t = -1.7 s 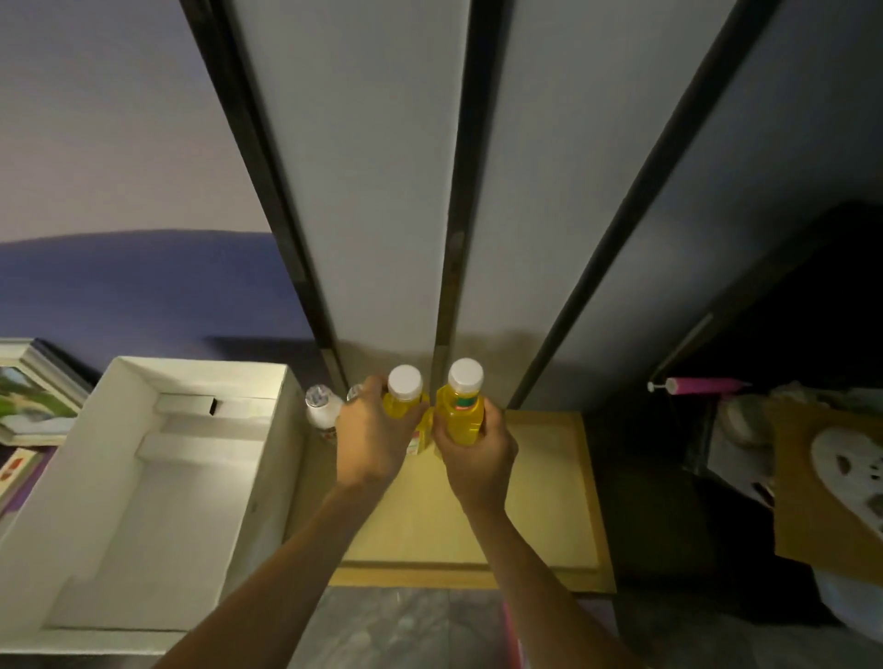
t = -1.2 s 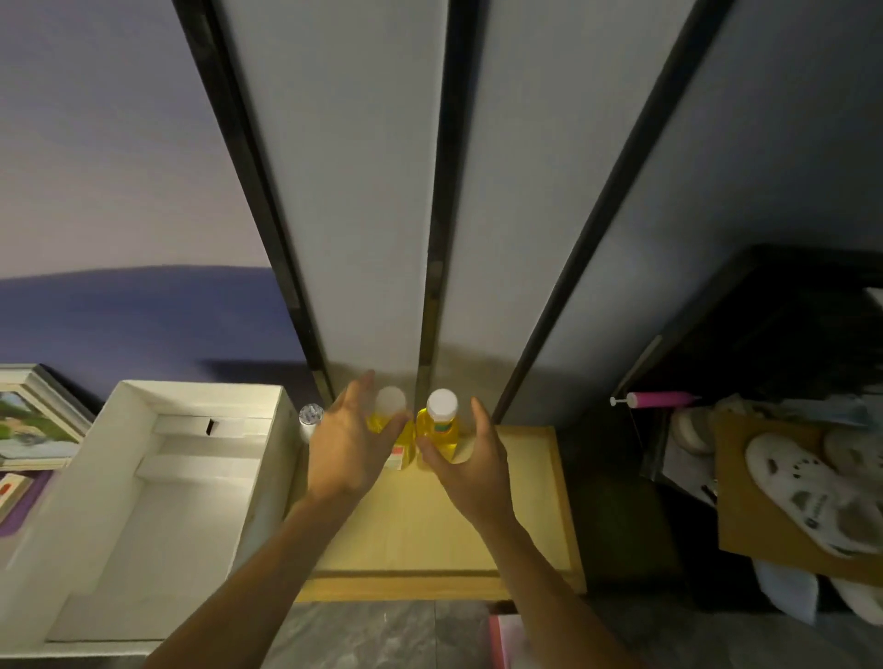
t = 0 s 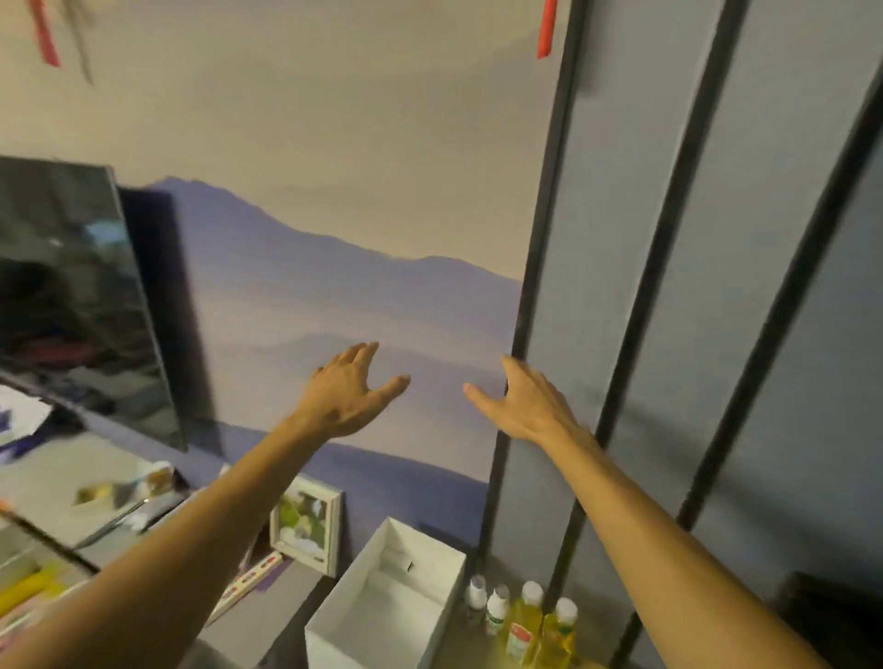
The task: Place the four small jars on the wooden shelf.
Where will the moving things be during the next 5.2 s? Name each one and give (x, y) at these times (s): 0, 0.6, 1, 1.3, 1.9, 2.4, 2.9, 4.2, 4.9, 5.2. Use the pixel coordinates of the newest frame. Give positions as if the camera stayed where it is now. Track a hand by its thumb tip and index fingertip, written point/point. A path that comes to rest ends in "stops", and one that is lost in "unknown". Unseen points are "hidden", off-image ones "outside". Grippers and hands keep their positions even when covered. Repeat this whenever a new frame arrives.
pack of four small pink jars: hidden outside outside outside outside outside (2, 639) outside (522, 664) outside
left hand: (407, 373)/(375, 337) outside outside outside outside outside/(23, 631) outside (254, 617)/(298, 608) (485, 617)/(494, 616) (496, 620)/(492, 643)
right hand: (467, 383)/(506, 350) (19, 490)/(97, 418) outside/(13, 491) outside/(27, 523) outside/(40, 633) outside outside/(47, 601) outside outside outside

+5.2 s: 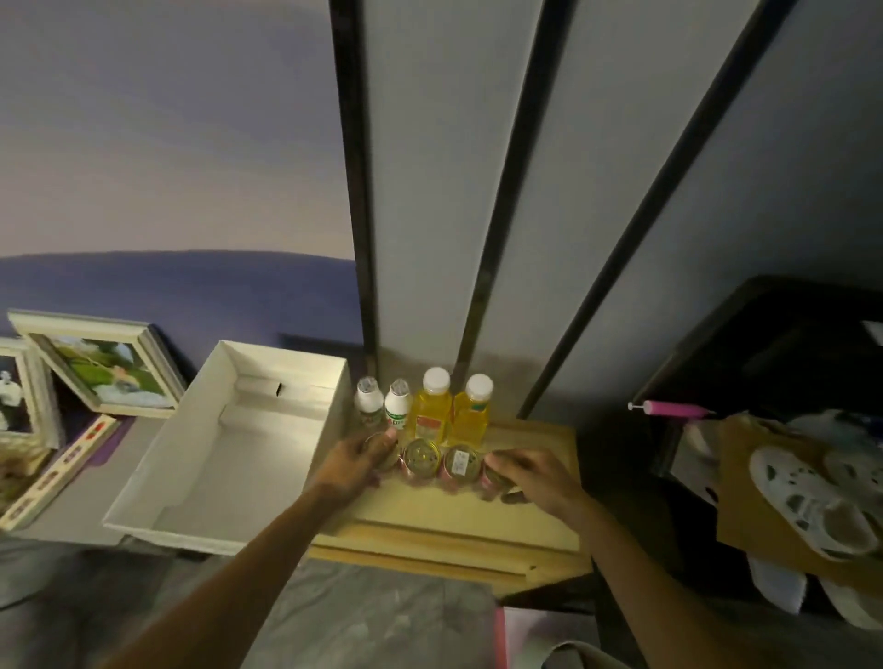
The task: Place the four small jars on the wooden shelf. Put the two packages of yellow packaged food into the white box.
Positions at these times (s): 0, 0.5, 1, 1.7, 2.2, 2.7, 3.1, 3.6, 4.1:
pack of four small pink jars: (440, 465) (426, 471) (413, 467) stops
left hand: (396, 426)/(397, 446) (388, 437)/(377, 470) (415, 357)/(391, 323) outside unknown
right hand: (484, 457)/(484, 459) (477, 461)/(474, 460) (534, 373)/(571, 340) outside unknown

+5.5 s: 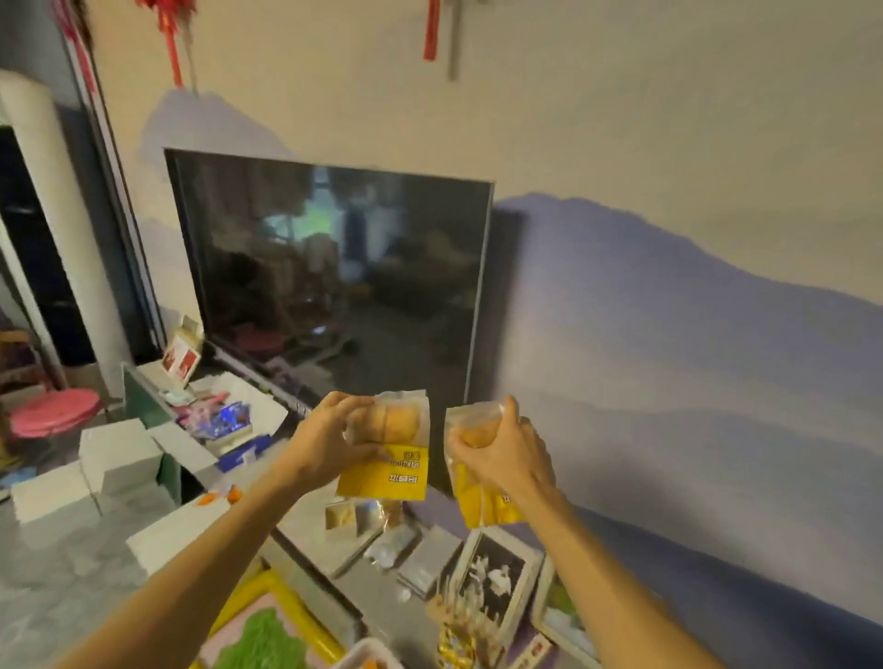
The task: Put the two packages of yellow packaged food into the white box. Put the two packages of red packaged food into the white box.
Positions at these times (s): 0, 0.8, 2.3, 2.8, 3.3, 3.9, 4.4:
yellow and clear snack packet: (388, 446) (869, 652) outside outside stops
yellow and clear snack packet: (479, 465) outside hidden outside stops
left hand: (392, 451)/(380, 399) (849, 653)/(823, 552) outside outside/(849, 609) outside outside (387, 620)/(326, 554)
right hand: (452, 428)/(509, 388) outside outside outside outside outside (487, 609)/(520, 514)

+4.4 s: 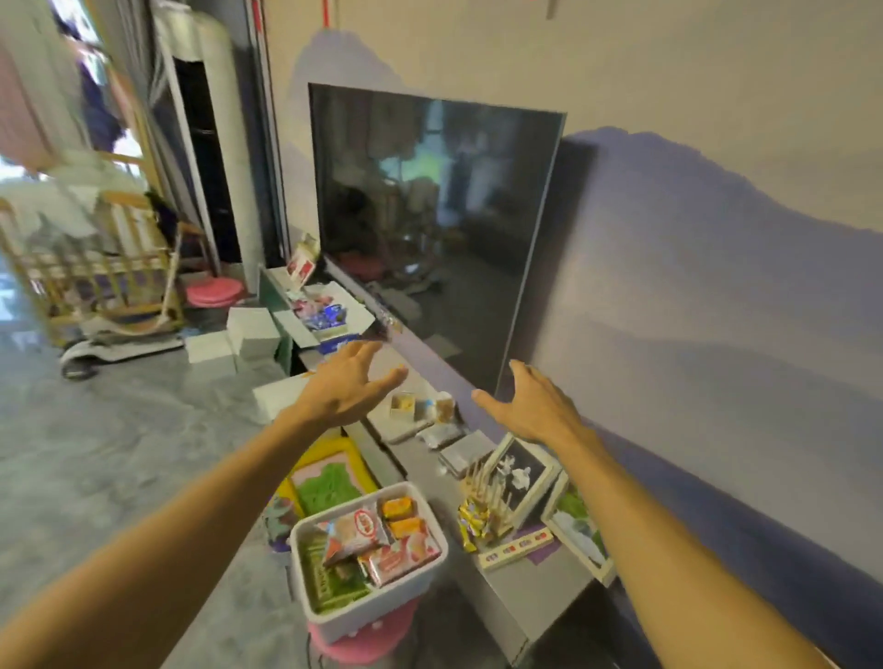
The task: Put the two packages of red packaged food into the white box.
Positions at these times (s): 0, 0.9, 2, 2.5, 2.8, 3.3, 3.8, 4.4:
white snack packet with red logo: (353, 534) (361, 526) (340, 394) (405, 271) (522, 311) (826, 519) (837, 653) outside
red wafer packet: (402, 557) (391, 560) (399, 417) (489, 306) (612, 360) outside outside outside
left hand: (409, 367)/(382, 343) (363, 517)/(339, 504) (339, 416)/(316, 392) (397, 305)/(383, 274) (505, 343)/(502, 306) (791, 540)/(792, 483) outside/(787, 619) outside/(753, 654)
right hand: (473, 388)/(516, 355) (389, 555)/(394, 526) (407, 438)/(407, 405) (486, 338)/(503, 322) (603, 396)/(632, 377) outside outside outside

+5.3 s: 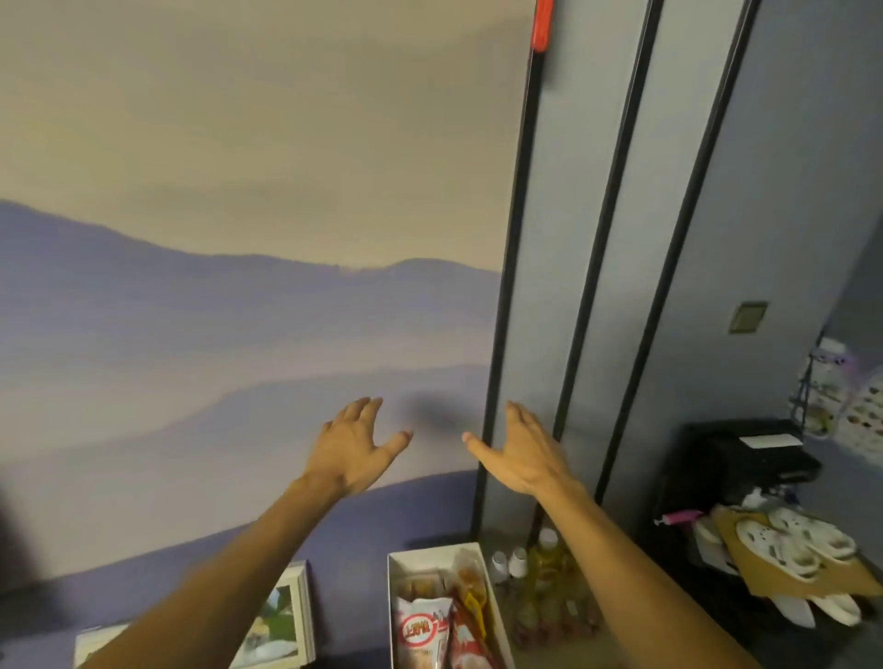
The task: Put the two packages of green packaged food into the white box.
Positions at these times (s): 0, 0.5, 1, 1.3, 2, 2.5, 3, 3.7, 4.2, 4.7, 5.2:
large green snack bag: outside outside outside outside outside outside outside outside outside (134, 616) (403, 574)
small green cracker packet: outside outside outside outside outside outside outside outside outside (290, 530) (472, 533)
left hand: (409, 425)/(379, 394) (349, 417)/(304, 379) outside unknown
right hand: (463, 431)/(512, 394) (456, 412)/(495, 363) outside/(87, 556) outside outside outside outside outside outside (255, 571)/(308, 497) (449, 553)/(472, 511)

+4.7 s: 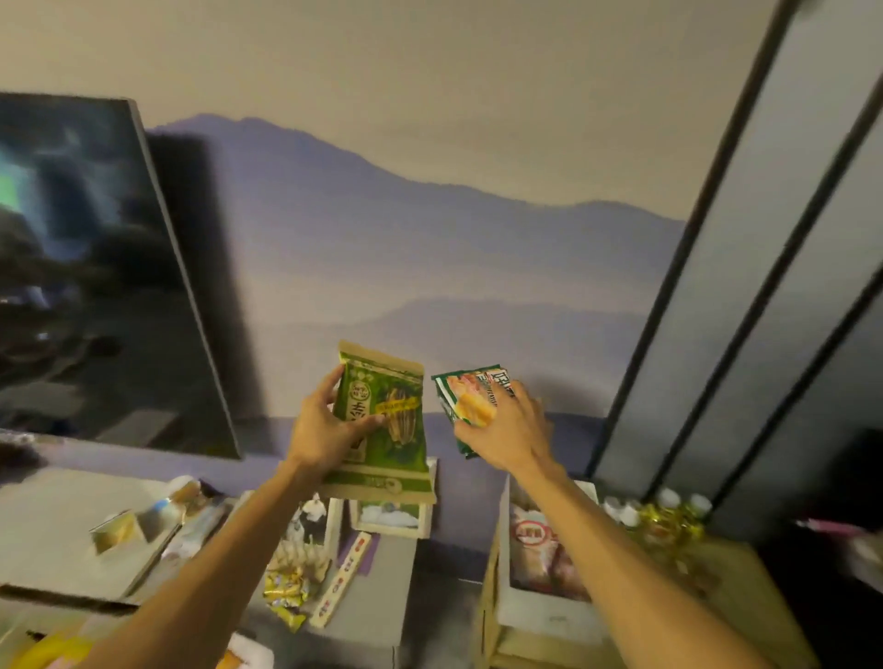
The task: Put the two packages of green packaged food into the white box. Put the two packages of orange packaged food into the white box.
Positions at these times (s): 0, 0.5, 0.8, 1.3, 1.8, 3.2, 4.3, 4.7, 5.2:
large green snack bag: (381, 423) (546, 471) (548, 517) (537, 530) (544, 525) hidden hidden hidden hidden
small green cracker packet: (475, 403) (615, 458) (592, 512) (581, 528) (586, 524) hidden hidden hidden hidden
small plain orange snack packet: outside outside outside outside outside outside outside outside (28, 592)
small printed orange snack packet: (185, 663) (185, 663) (185, 663) (185, 663) (185, 663) (185, 663) (183, 664) (182, 659) (72, 512)
left hand: (381, 421)/(346, 365) (545, 468)/(511, 421) (551, 517)/(528, 470) (542, 543)/(514, 500) (541, 479)/(514, 445) (30, 547)/outside outside outside (49, 614)/outside
right hand: (451, 423)/(485, 386) (588, 468)/(610, 444) (568, 521)/(586, 504) (552, 540)/(591, 529) (586, 495)/(631, 477) (158, 511)/(203, 443) (199, 668)/(193, 648) (196, 668)/(181, 648) (72, 531)/(74, 500)

